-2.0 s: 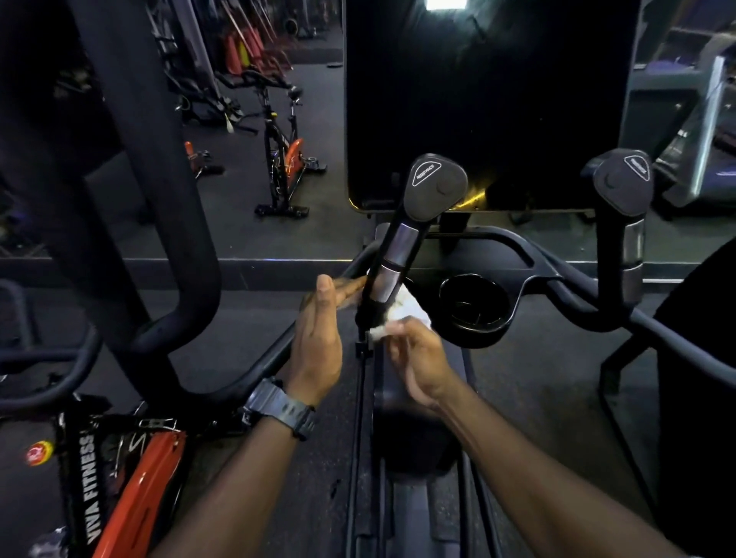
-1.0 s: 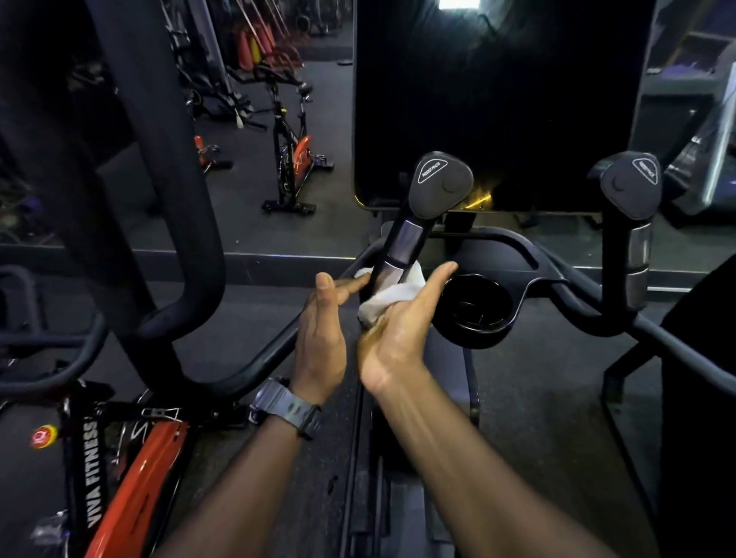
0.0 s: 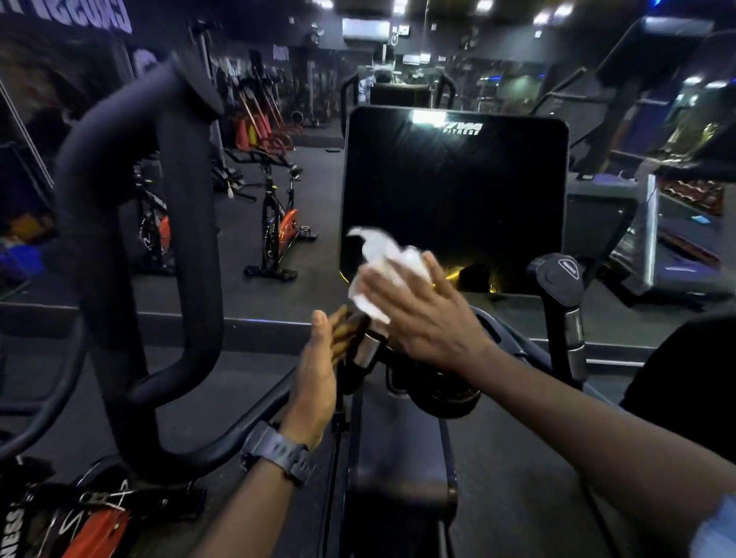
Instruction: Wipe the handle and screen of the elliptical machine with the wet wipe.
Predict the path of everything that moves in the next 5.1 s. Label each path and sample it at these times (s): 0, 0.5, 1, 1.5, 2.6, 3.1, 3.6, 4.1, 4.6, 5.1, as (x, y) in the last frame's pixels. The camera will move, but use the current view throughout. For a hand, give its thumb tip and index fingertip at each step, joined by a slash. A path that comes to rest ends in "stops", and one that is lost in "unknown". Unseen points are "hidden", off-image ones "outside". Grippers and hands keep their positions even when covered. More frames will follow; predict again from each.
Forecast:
white wet wipe: (386, 269) (439, 225) (450, 232) (366, 232) (348, 246) (331, 161) (380, 107) (423, 108) (478, 110) (553, 116)
left hand: (318, 314)/(357, 305) (359, 257)/(405, 266) (367, 224)/(409, 243) (321, 209)/(346, 222) (298, 201)/(344, 219) (300, 195)/(333, 218) (345, 64)/(364, 102) (392, 76)/(383, 94) (462, 103)/(420, 124) (510, 127)/(461, 116)
right hand: (387, 315)/(366, 275) (423, 278)/(426, 232) (427, 279)/(423, 269) (378, 241)/(353, 229) (386, 276)/(346, 237) (349, 212)/(331, 161) (369, 141)/(376, 96) (406, 136)/(424, 91) (444, 152)/(475, 108) (513, 148)/(546, 111)

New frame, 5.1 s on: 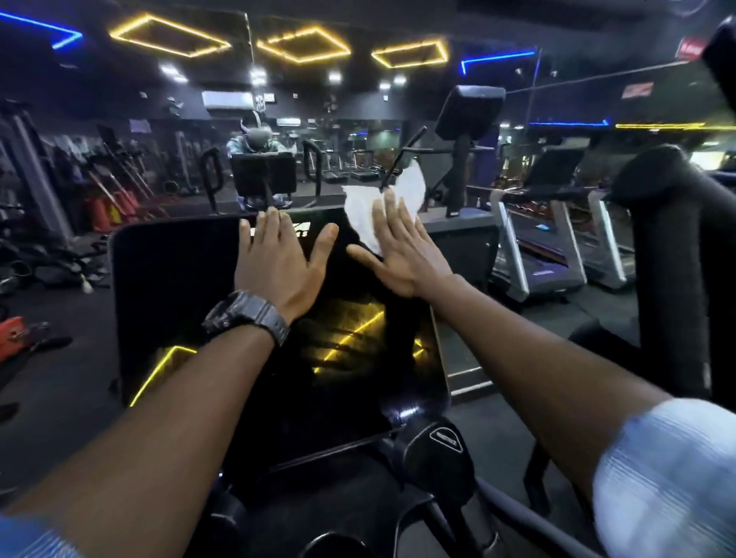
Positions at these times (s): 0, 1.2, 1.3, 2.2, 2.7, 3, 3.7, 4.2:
white wet wipe: (385, 205) (447, 392) (453, 416) (402, 319) (391, 414) (366, 378) (348, 323) (292, 404)
left hand: (332, 232)/(280, 215) (374, 314)/(373, 270) (370, 312)/(372, 269) (360, 310)/(369, 266) (358, 310)/(367, 266) (354, 310)/(365, 268) (298, 322)/(332, 292) (224, 400)/(244, 356)
right hand: (350, 249)/(378, 198) (428, 399)/(422, 416) (427, 417)/(425, 437) (389, 356)/(384, 337) (401, 447)/(382, 420) (373, 430)/(368, 409) (328, 389)/(330, 345) (316, 486)/(309, 425)

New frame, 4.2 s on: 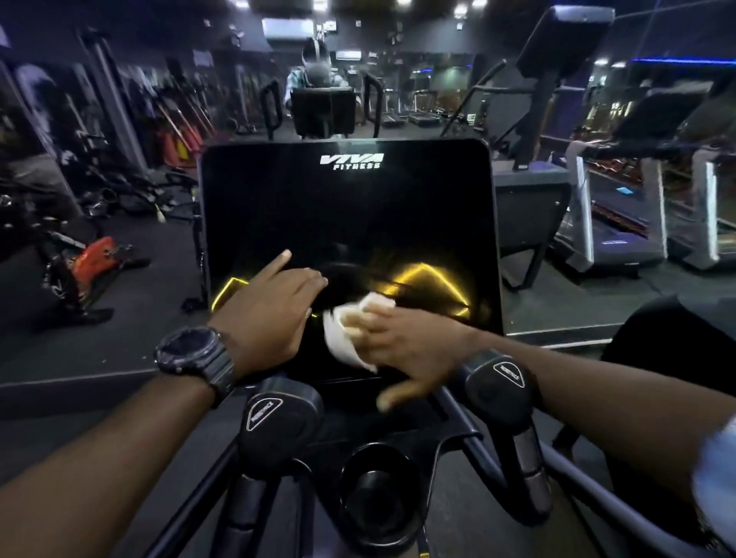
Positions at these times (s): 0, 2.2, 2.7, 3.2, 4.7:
white wet wipe: (354, 329) hidden (469, 318) (449, 353) (281, 265)

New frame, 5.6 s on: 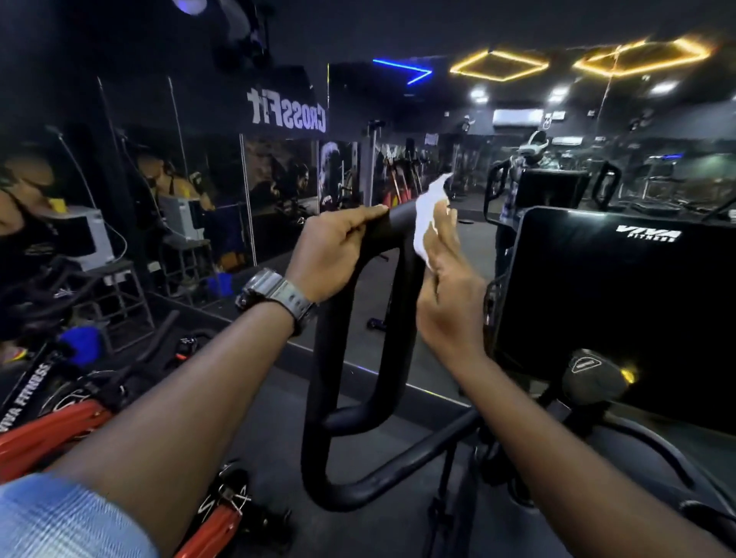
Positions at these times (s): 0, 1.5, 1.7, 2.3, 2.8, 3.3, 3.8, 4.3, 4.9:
white wet wipe: (431, 216) (381, 335) (445, 252) (379, 333) (367, 373) (371, 376) (379, 330) (384, 304) (374, 358)
left hand: (355, 228)/(376, 208) (367, 238)/(378, 207) (366, 238)/(377, 207) (366, 236)/(375, 205) (365, 236)/(376, 208) (365, 238)/(374, 210) (367, 242)/(378, 211) (366, 248)/(374, 211) (312, 348)/(310, 313)
right hand: (436, 266)/(431, 216) (366, 384)/(387, 327) (410, 239)/(396, 248) (443, 303)/(365, 326) (419, 334)/(359, 366) (418, 325)/(368, 380) (444, 283)/(367, 318) (461, 273)/(375, 297) (407, 349)/(373, 343)

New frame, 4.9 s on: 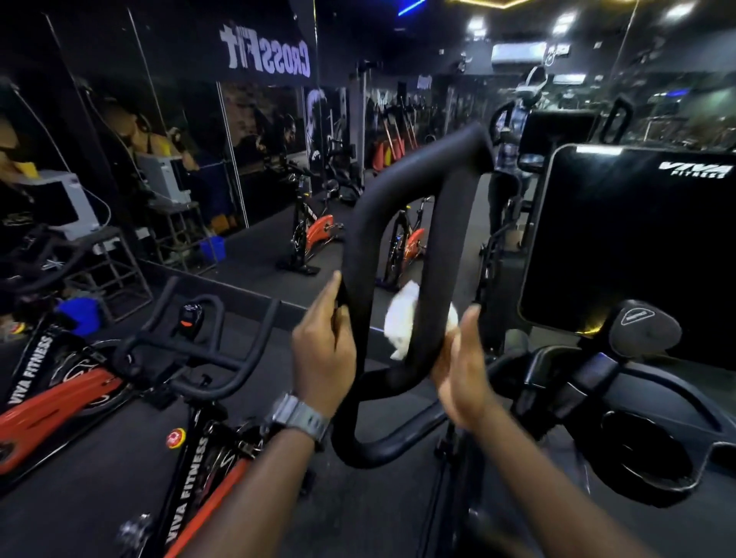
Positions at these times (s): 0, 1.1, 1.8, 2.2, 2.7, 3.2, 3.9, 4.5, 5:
white wet wipe: (409, 319) (362, 385) (364, 341) (340, 345) (354, 345) (333, 331) (319, 361) (401, 139) (381, 212)
left hand: (338, 311)/(333, 273) (331, 353)/(336, 331) (298, 331)/(345, 331) (260, 324)/(337, 328) (266, 329)/(335, 327) (270, 331)/(340, 332) (268, 330)/(323, 324) (283, 319)/(345, 313) (302, 310)/(352, 304)
right hand: (452, 308)/(402, 303) (321, 481)/(369, 398) (345, 383)/(356, 331) (296, 365)/(340, 316) (365, 349)/(357, 319) (345, 353)/(329, 335) (331, 375)/(338, 372) (407, 161)/(404, 149) (405, 246)/(373, 192)

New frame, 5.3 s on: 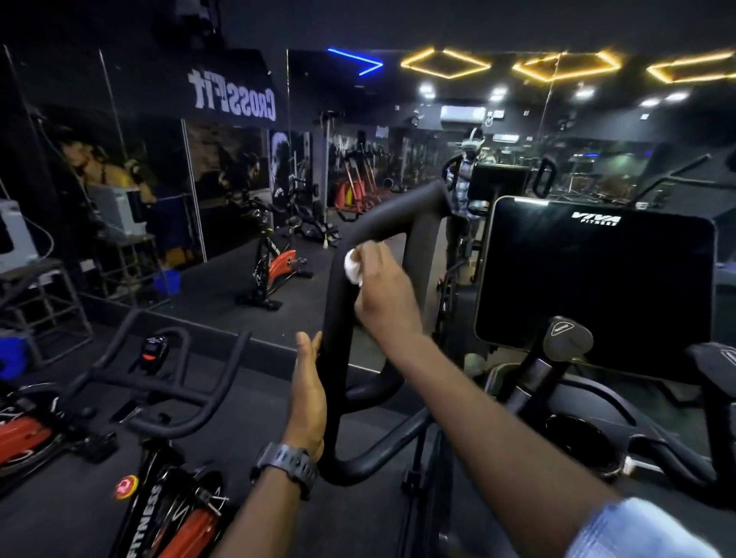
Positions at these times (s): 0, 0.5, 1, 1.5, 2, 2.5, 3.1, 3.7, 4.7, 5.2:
white wet wipe: (353, 267) (345, 300) (333, 288) (396, 238) (456, 191) (388, 250) (340, 348) (347, 433) (353, 465) (420, 414)
left hand: (304, 325)/(330, 324) (304, 333)/(343, 334) (291, 338)/(330, 336) (297, 326)/(335, 325) (306, 327)/(337, 323) (323, 332)/(332, 322) (312, 350)/(329, 335) (309, 422)/(336, 416) (304, 448)/(326, 441) (346, 466)/(338, 448)
right hand: (370, 286)/(355, 263) (363, 315)/(349, 303) (354, 288)/(345, 288) (379, 232)/(373, 234) (464, 198)/(450, 179) (390, 264)/(393, 262) (362, 373)/(351, 367) (345, 419)/(333, 428) (362, 486)/(352, 469) (419, 429)/(414, 408)

